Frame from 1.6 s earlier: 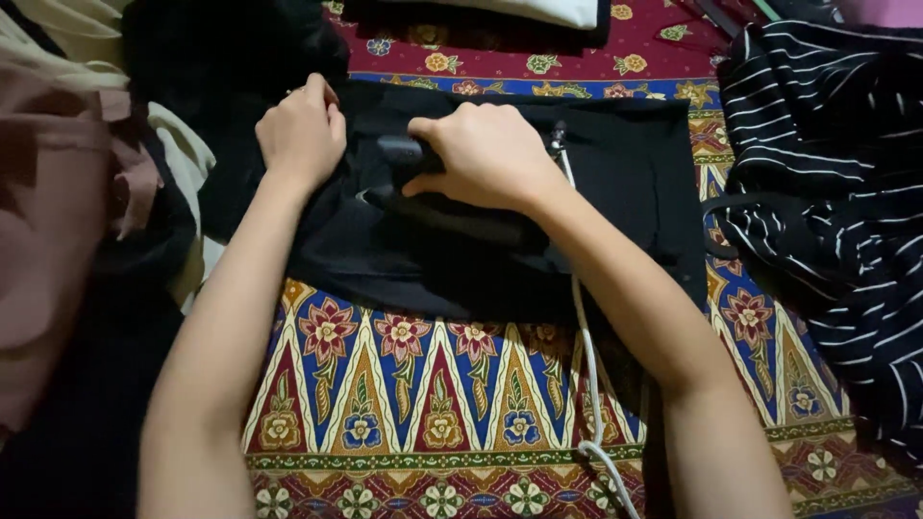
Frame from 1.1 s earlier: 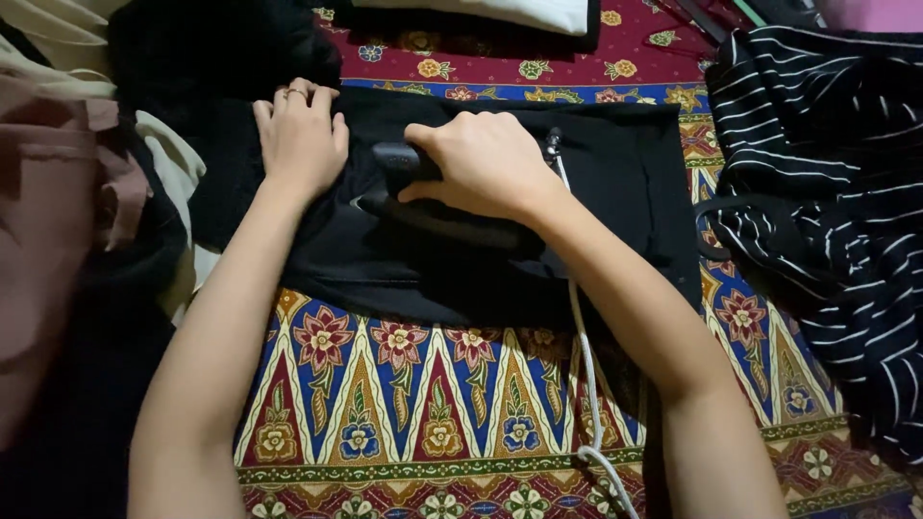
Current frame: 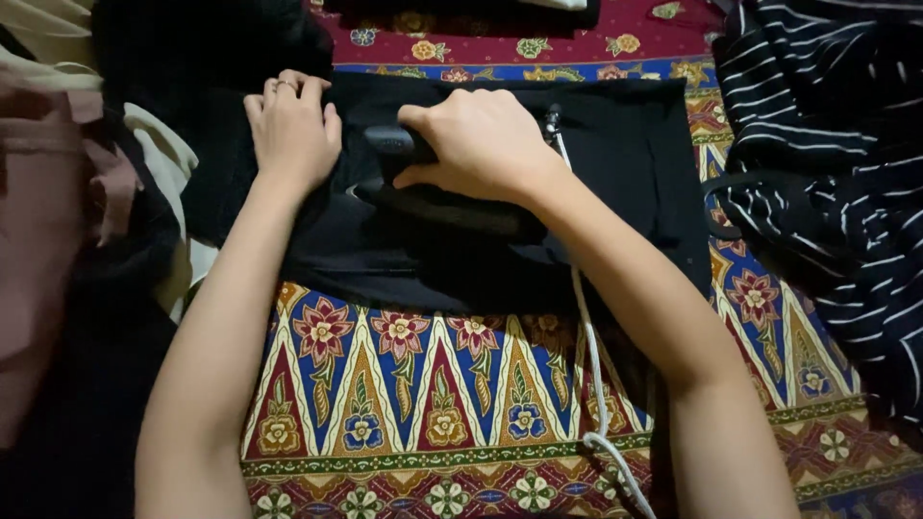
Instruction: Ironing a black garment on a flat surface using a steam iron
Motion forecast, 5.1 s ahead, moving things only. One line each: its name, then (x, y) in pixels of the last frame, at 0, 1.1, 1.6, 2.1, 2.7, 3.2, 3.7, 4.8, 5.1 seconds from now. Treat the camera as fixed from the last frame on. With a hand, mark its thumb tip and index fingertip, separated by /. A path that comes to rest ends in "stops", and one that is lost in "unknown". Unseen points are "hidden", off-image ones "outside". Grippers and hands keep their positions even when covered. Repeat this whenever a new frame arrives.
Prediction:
black corded iron: (447, 193) (452, 191) (453, 188) (569, 172) (595, 168) (568, 188) (539, 208) (527, 213) (525, 214)
left hand: (331, 110)/(325, 86) (324, 124)/(320, 104) (322, 110)/(307, 88) (317, 105)/(310, 92) (320, 117)/(313, 96) (315, 125)/(312, 106) unknown
right hand: (397, 185)/(417, 132) (409, 175)/(420, 122) (395, 176)/(422, 132) (528, 155)/(540, 117) (568, 143)/(583, 101) unknown

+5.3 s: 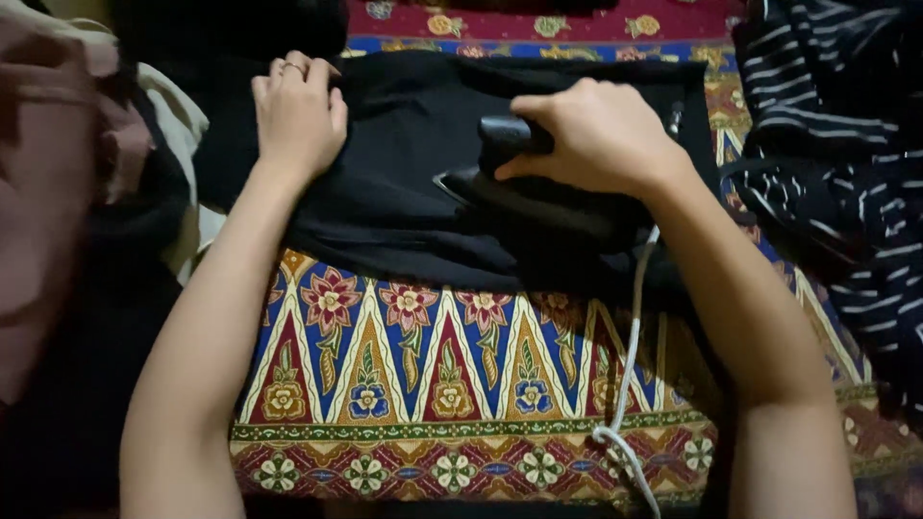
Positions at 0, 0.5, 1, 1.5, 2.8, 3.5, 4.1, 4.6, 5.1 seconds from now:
black corded iron: (548, 187) (544, 183) (425, 155) (597, 164) (571, 152) (509, 140) (518, 135) (453, 124) (531, 156)
left hand: (337, 96)/(329, 78) (337, 96)/(329, 74) (331, 74)/(333, 53) (337, 79)/(332, 57) (325, 83)/(327, 57) stops
right hand: (498, 176)/(526, 133) (490, 177)/(517, 134) (365, 142)/(392, 97) (575, 153)/(575, 128) (536, 140)/(560, 118) (470, 124)/(491, 90) (475, 122)/(500, 91) (409, 112)/(438, 78) (490, 150)/(511, 121)

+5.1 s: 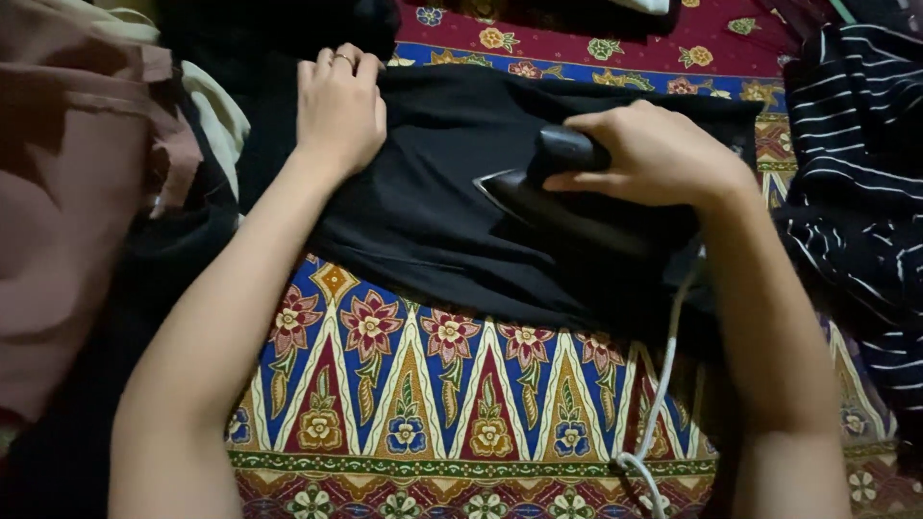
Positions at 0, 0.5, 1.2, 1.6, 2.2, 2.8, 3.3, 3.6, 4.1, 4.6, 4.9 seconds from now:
black corded iron: (591, 199) (488, 165) (630, 190) (596, 190) (536, 175) (675, 180) (652, 197) (646, 192) (624, 205) (489, 184) (469, 175)
left hand: (375, 94)/(372, 65) (370, 92)/(373, 67) (373, 93)/(373, 67) (372, 92)/(368, 64) (363, 96)/(371, 66) (395, 96)/(405, 54) (476, 267)/(477, 236) (468, 280)/(471, 272) (409, 169)/(411, 123) (360, 147)/(377, 87) (337, 152)/(363, 64)
right hand: (550, 190)/(571, 159) (437, 149)/(462, 107) (599, 173)/(616, 151) (559, 173)/(575, 141) (491, 161)/(519, 122) (648, 159)/(667, 127) (620, 184)/(622, 145) (619, 184)/(621, 147) (616, 206)/(606, 166) (455, 182)/(490, 148) (429, 174)/(461, 138)

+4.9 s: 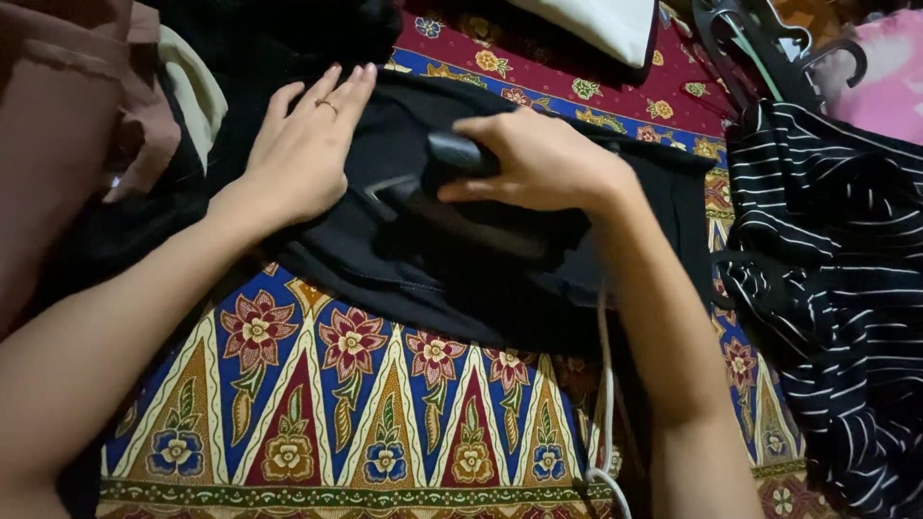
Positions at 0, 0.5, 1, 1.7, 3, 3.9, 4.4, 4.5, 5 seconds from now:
black corded iron: (483, 205) (666, 266) (569, 229) (558, 205) (492, 194) (557, 180) (515, 167) stops
left hand: (330, 160)/(374, 74) (378, 148)/(397, 125) (401, 165)/(404, 109) (361, 160)/(401, 112) (359, 160)/(384, 107) stops
right hand: (443, 199)/(477, 167) (657, 248)/(678, 233) (543, 221)/(567, 198) (531, 186)/(540, 160) (457, 178)/(483, 150) (530, 160)/(549, 129) unknown

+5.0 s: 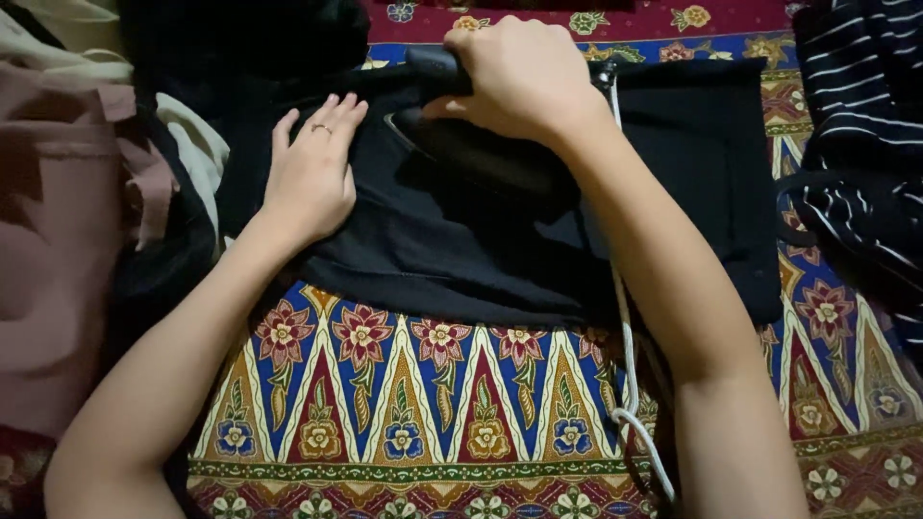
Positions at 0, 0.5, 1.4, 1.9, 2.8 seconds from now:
black corded iron: (487, 138) (486, 140) (567, 204) (442, 177) (623, 217)
left hand: (343, 165)/(364, 107) (345, 163)/(366, 107) (343, 162)/(356, 101) (334, 161)/(333, 93) (335, 159)/(349, 112)
right hand: (424, 114)/(466, 67) (427, 112)/(463, 58) (532, 202)/(554, 167) (384, 166)/(407, 113) (564, 201)/(617, 158)

